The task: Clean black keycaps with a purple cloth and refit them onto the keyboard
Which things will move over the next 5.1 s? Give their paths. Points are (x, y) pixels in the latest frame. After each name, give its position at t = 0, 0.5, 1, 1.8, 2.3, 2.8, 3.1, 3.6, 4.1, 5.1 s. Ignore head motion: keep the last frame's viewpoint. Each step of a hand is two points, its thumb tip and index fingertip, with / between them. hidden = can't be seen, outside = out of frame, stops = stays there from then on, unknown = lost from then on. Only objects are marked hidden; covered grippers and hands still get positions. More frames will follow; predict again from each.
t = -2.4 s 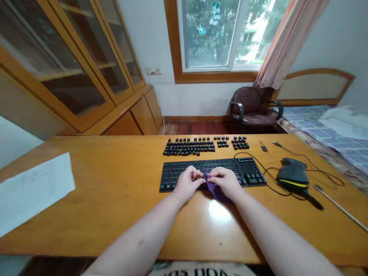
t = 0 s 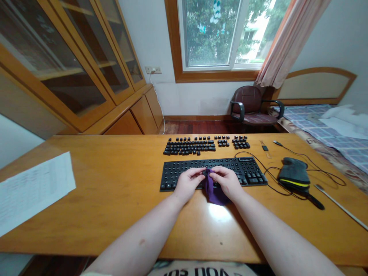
purple cloth: (214, 192) (214, 192) (214, 192) (217, 191) (216, 193) (220, 190) (222, 196) (227, 194) (235, 198) (236, 201)
left hand: (204, 177)/(206, 170) (208, 183)/(205, 166) (209, 184)/(206, 166) (207, 179)/(203, 175) (207, 180)/(200, 178) (204, 177)/(197, 173) (207, 178)/(200, 175) (206, 180)/(207, 173) (209, 186)/(210, 176) (209, 188)/(211, 176)
right hand: (210, 175)/(209, 174) (207, 182)/(204, 179) (207, 184)/(203, 180) (211, 176)/(211, 172) (208, 181)/(208, 175) (218, 167)/(216, 166) (208, 182)/(209, 174) (216, 173)/(213, 170) (218, 176)/(214, 173) (215, 177)/(211, 177)

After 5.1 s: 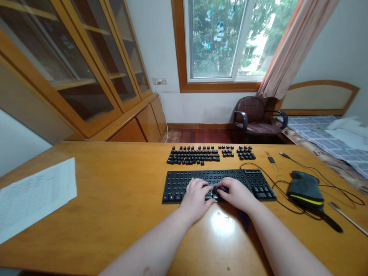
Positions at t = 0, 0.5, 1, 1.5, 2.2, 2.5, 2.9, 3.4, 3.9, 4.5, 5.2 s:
purple cloth: (244, 219) (245, 223) (243, 222) (244, 223) (243, 221) (244, 223) (244, 224) (231, 181) (225, 204) (227, 206) (227, 206)
black keycap: (202, 163) (202, 163) (202, 163) (202, 163) (202, 163) (203, 163) (204, 164) (216, 191) hidden hidden (213, 184)
left hand: (215, 202)/(216, 188) (213, 201)/(216, 188) (214, 200)/(215, 190) (214, 200)/(215, 191) (200, 171)/(201, 168) (202, 164)/(201, 160) (204, 166)/(203, 164) (217, 194)/(219, 189) (212, 188)/(210, 182) (211, 186)/(209, 184) (211, 187)/(210, 186)
right hand: (220, 190)/(216, 189) (219, 192)/(214, 192) (218, 190)/(216, 191) (219, 188)/(218, 190) (222, 181)/(220, 183) (222, 180)/(221, 184) (222, 181)/(220, 184) (231, 180)/(225, 171) (219, 188)/(213, 188) (218, 183)/(217, 183) (219, 183)/(217, 183)

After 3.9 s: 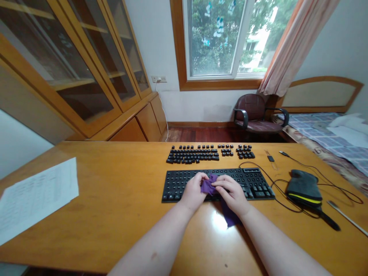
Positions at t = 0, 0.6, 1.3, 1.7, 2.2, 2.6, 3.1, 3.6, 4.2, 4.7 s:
left hand: (210, 187)/(209, 181) (210, 185)/(208, 183) (210, 186)/(209, 185) (210, 186)/(211, 187) (209, 182)/(213, 175) (212, 185)/(215, 178) (211, 184)/(211, 174) (209, 188)/(214, 187) (213, 187)/(218, 185) (214, 191)/(219, 181)
right hand: (217, 187)/(212, 187) (216, 182)/(216, 182) (218, 182)/(216, 182) (217, 184)/(216, 185) (217, 182)/(216, 177) (219, 183)/(218, 182) (217, 184)/(216, 180) (215, 187)/(216, 186) (219, 188)/(221, 185) (219, 187)/(220, 186)

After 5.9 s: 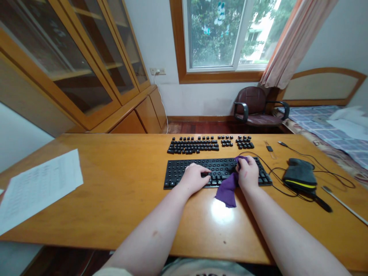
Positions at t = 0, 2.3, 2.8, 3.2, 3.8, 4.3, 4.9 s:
left hand: (209, 177)/(211, 173) (210, 176)/(209, 177) (209, 177)/(209, 178) (202, 168)/(203, 169) (193, 151)/(193, 150) (193, 153)/(194, 152) (199, 153)/(197, 150)

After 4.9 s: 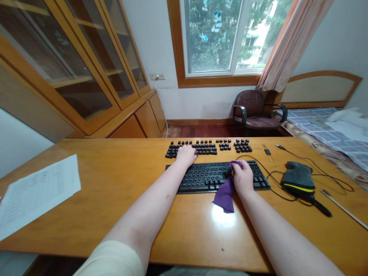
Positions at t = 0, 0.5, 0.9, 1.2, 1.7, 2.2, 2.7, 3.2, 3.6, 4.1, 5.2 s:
purple cloth: (226, 193) (226, 193) (226, 193) (223, 194) (222, 199) stops
black keycap: (196, 156) (197, 156) (202, 157) (205, 172) (207, 176) (208, 180) stops
left hand: (197, 157)/(195, 154) (198, 158)/(196, 157) (202, 160)/(202, 158) (205, 175)/(207, 170) (208, 180)/(211, 175) (207, 182)/(209, 176) (208, 183)/(202, 182) (210, 183)/(203, 180) (207, 184)/(210, 186) (208, 184)/(210, 186) (212, 184)/(210, 178)
right hand: (233, 164)/(235, 169) (233, 164)/(235, 170) (233, 164)/(235, 169) (220, 171)/(221, 172) (210, 179)/(209, 177) (209, 181)/(212, 179) (210, 181)/(216, 181) (212, 178)/(215, 179) (210, 183)/(216, 181) (212, 182)/(217, 182) (211, 179)/(214, 177)

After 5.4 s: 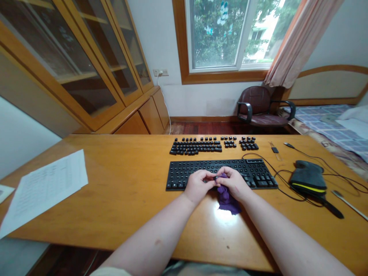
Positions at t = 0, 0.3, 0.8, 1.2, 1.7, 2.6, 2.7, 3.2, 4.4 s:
black keycap: (216, 178) (215, 177) (215, 178) (213, 176) (214, 176) (214, 175) (214, 175) (213, 176) (207, 171)
left hand: (216, 182)/(215, 177) (218, 182)/(216, 175) (216, 179)/(217, 173) (212, 178)/(213, 165) (212, 181)/(215, 164) (213, 177)/(210, 162) (213, 176)/(210, 162) (212, 178)/(212, 163) (207, 174)/(211, 169)
right hand: (215, 180)/(218, 177) (217, 178)/(218, 176) (216, 177)/(218, 176) (215, 174)/(218, 174) (212, 178)/(214, 172) (226, 170)/(226, 168) (221, 173)/(223, 169) (215, 176)/(215, 174) (234, 162)/(232, 160)

